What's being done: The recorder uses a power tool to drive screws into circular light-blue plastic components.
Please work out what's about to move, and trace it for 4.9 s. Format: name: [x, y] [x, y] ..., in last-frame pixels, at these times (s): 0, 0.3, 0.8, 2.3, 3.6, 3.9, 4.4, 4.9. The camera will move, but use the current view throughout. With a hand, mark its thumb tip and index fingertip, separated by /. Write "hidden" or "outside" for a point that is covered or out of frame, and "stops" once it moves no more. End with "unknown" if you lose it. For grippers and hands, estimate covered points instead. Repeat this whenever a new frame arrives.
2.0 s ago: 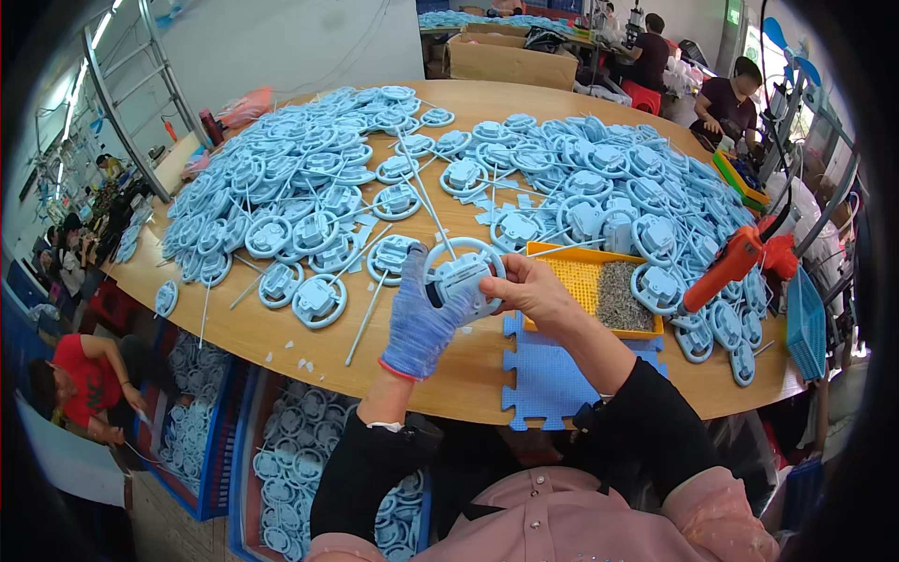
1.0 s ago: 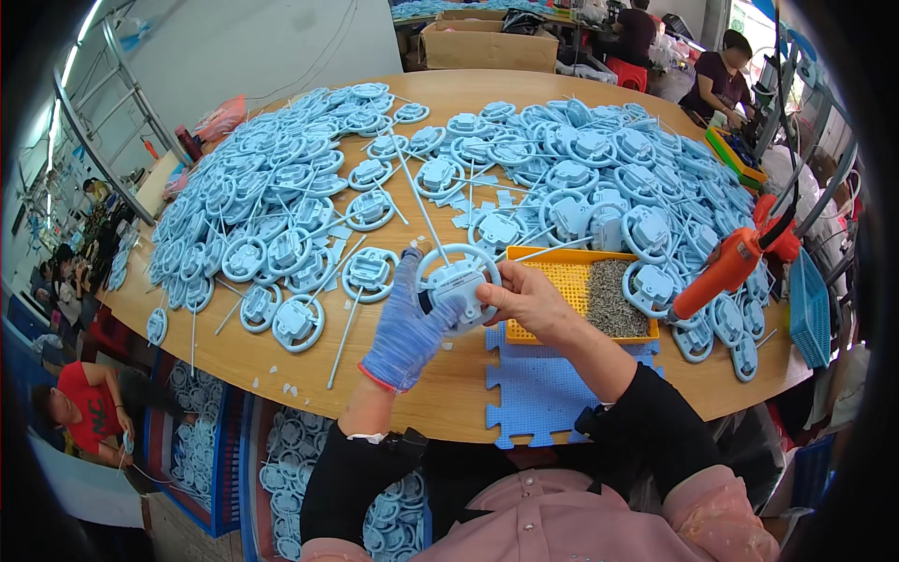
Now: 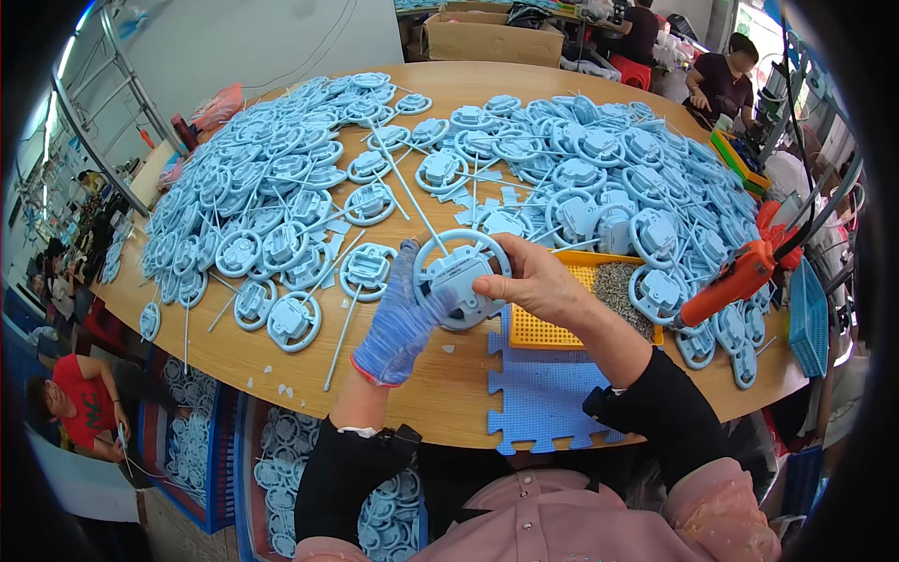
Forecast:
light-blue plastic wheel with rod: [462, 278] [466, 279] [609, 157] hidden hidden hidden hidden hidden
light-blue plastic wheel with rod: [368, 271] [368, 271] [368, 271] [368, 271] [379, 378] [361, 402] [352, 403] [353, 414]
light-blue plastic wheel with rod: [503, 226] [503, 226] [503, 226] [475, 170] [450, 199] stops
small light-blue cover plate: hidden hidden hidden hidden [421, 218] [432, 235] [409, 250] [380, 427]
left hand: [455, 279]/[424, 246] [476, 291]/[437, 246] [462, 264]/[436, 212] [434, 198]/[419, 162] [383, 414]/[404, 369] [370, 444]/[389, 407] [353, 419]/[297, 406] [352, 426]/[340, 392]
right hand: [474, 278]/[472, 260] [476, 282]/[479, 269] [596, 161]/[620, 147] [489, 213]/[482, 186] [438, 230]/[420, 215] [444, 238]/[433, 231] [423, 263]/[422, 260] [398, 419]/[372, 408]

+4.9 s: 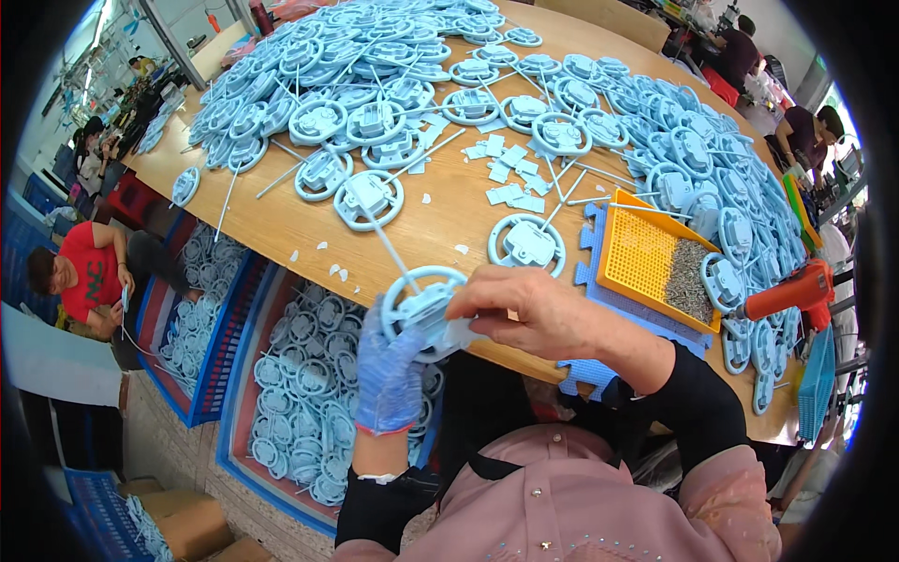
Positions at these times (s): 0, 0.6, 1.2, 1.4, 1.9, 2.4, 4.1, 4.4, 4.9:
light-blue plastic wheel with rod: [426, 312] [473, 286] [478, 264] [493, 245] hidden hidden hidden hidden hidden
light-blue plastic wheel with rod: [471, 105] [471, 105] [471, 105] [471, 105] [469, 103] [472, 110] [539, 160] [543, 162] [533, 171]
small light-blue cover plate: [457, 332] [478, 295] [482, 274] [495, 255] hidden hidden hidden hidden hidden
left hand: [421, 325]/[408, 288] [472, 305]/[439, 263] [505, 277]/[465, 246] [514, 258]/[469, 224] [480, 125]/[464, 92] [488, 131]/[471, 81] [526, 152]/[521, 133] [533, 157]/[527, 136] [556, 192]/[528, 139]
right hand: [480, 326]/[453, 307] [487, 298]/[492, 257] [502, 269]/[502, 248] [515, 249]/[514, 234] [542, 151]/[545, 122] [594, 137]/[589, 119] [570, 175]/[563, 167] [567, 179]/[573, 179] [555, 187]/[566, 180]

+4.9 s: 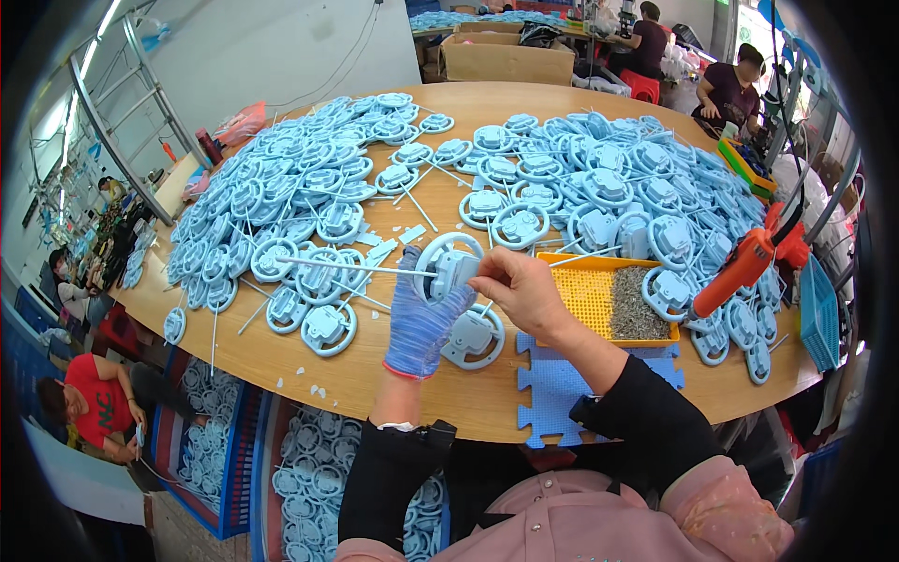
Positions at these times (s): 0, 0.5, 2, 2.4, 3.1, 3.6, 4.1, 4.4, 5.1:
light-blue plastic wheel with rod: [451, 271] [449, 285] [423, 294] [425, 294] hidden hidden hidden hidden hidden
light-blue plastic wheel with rod: [329, 327] [329, 327] [329, 327] [329, 327] [350, 323] [387, 310] [539, 198] [509, 227] [509, 227]
light-blue plastic wheel with rod: [322, 275] [322, 275] [322, 275] [322, 275] [322, 275] [322, 275] [322, 275] [368, 276] [380, 295]
small light-blue cover plate: [462, 274] [459, 290] [449, 293] [449, 297] hidden hidden hidden hidden hidden
small light-blue cover plate: hidden hidden hidden hidden hidden [442, 256] [581, 188] [510, 229] [396, 300]
left hand: [473, 284]/[443, 243] [479, 300]/[424, 253] [441, 298]/[422, 264] [459, 309]/[416, 270] [366, 326]/[322, 284] [373, 301]/[379, 285] [537, 213]/[510, 187] [388, 273]/[365, 233] [370, 287]/[359, 276]
right hand: [475, 277]/[485, 267] [465, 281]/[466, 269] [458, 276]/[455, 272] [457, 280]/[459, 278] [454, 292]/[444, 277] [456, 270]/[451, 258] [591, 195]/[587, 191] [510, 232]/[510, 220] [406, 301]/[410, 303]

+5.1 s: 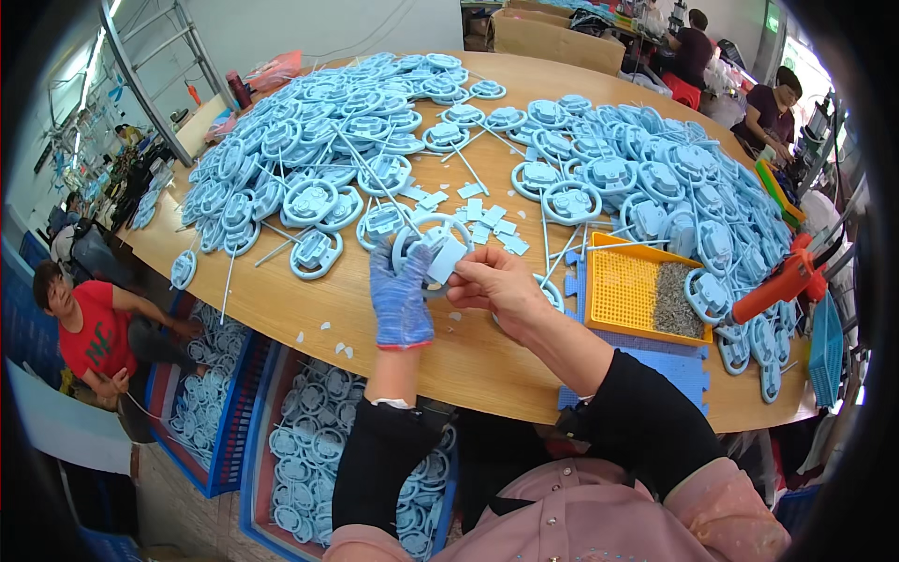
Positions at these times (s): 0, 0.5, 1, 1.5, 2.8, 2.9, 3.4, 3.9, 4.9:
light-blue plastic wheel with rod: [431, 253] [429, 260] [458, 258] [614, 167] hidden hidden hidden hidden hidden
light-blue plastic wheel with rod: [384, 226] [384, 226] [384, 226] [391, 227] [441, 255] [450, 241] [444, 228] [479, 234] [486, 229]
small light-blue cover plate: hidden hidden hidden hidden [450, 258] [457, 244] [457, 223] [487, 233] [495, 236]
left hand: [421, 243]/[406, 231] [439, 264]/[411, 240] [473, 271]/[434, 236] [407, 244]/[386, 198] [439, 232]/[404, 213] [432, 223]/[404, 212] [426, 216]/[431, 212] [453, 242]/[434, 217] [481, 244]/[437, 216]
right hand: [458, 263]/[461, 266] [460, 269]/[458, 275] [475, 261]/[478, 254] [504, 213]/[506, 199] [460, 264]/[466, 263] [464, 253]/[471, 254] [462, 229]/[468, 233] [490, 239]/[499, 249] [504, 227]/[506, 237]

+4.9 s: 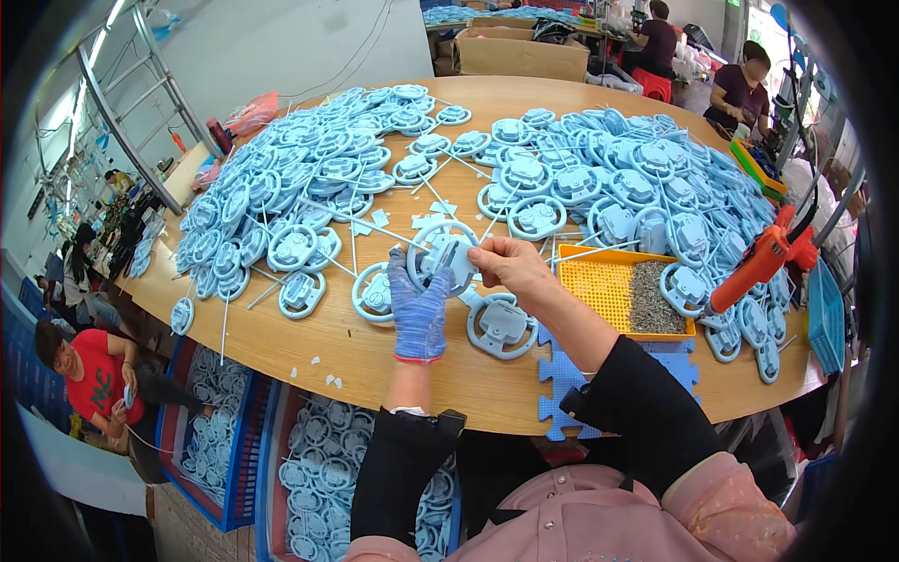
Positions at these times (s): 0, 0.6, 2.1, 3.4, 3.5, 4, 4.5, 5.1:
light-blue plastic wheel with rod: [378, 292] [378, 292] [361, 317] [483, 187] [517, 160] hidden hidden hidden
light-blue plastic wheel with rod: [292, 247] [292, 247] [292, 247] [292, 247] [293, 249] [286, 251] [367, 300] [384, 298]
small light-blue cover plate: [459, 261] [448, 278] hidden hidden hidden hidden hidden hidden
small light-blue cover plate: hidden hidden [464, 272] [464, 272] [464, 272] [465, 268] [382, 316] [389, 309]
left hand: [447, 271]/[406, 248] [452, 282]/[416, 248] [347, 315]/[359, 296] [327, 272]/[297, 260] [316, 264]/[280, 243] [290, 251]/[272, 239] [354, 318]/[364, 295] [400, 308]/[371, 277]
right hand: [467, 252]/[471, 261] [455, 265]/[459, 263] [408, 309]/[393, 298] [503, 202]/[508, 204] [509, 200]/[511, 201] [472, 273]/[468, 266] [396, 313]/[401, 315] [400, 302]/[411, 300]

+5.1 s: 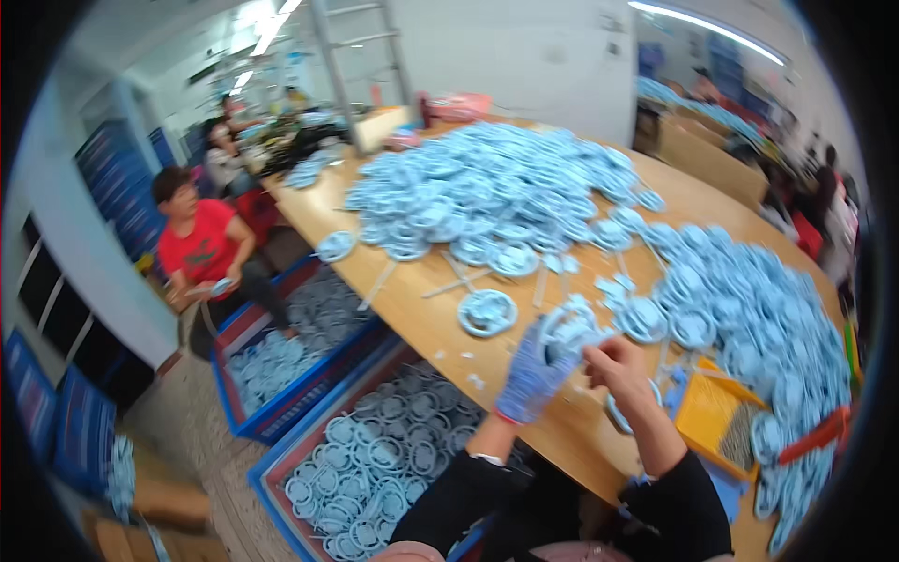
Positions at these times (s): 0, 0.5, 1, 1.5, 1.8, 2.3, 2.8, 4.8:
light-blue plastic wheel with rod: [569, 334] [570, 337] [592, 339] hidden hidden hidden hidden hidden
light-blue plastic wheel with rod: [486, 312] [486, 312] [486, 312] [482, 308] [493, 324] [501, 340] [534, 351] hidden
small light-blue cover plate: [568, 345] [573, 342] [595, 345] hidden hidden hidden hidden hidden
small light-blue cover plate: hidden hidden hidden hidden [583, 314] [576, 308] [542, 361] hidden
left hand: [577, 349]/[563, 312] [582, 349]/[563, 324] [601, 350]/[582, 330] [500, 319]/[471, 285] [517, 332]/[489, 290] [512, 329]/[479, 291] [546, 344]/[523, 305] [329, 460]/[342, 461]
right hand: [575, 343]/[580, 347] [591, 340]/[592, 329] [609, 342]/[613, 338] [616, 310]/[617, 302] [588, 341]/[597, 323] [589, 312]/[593, 307] [564, 360]/[557, 351] [632, 352]/[636, 341]

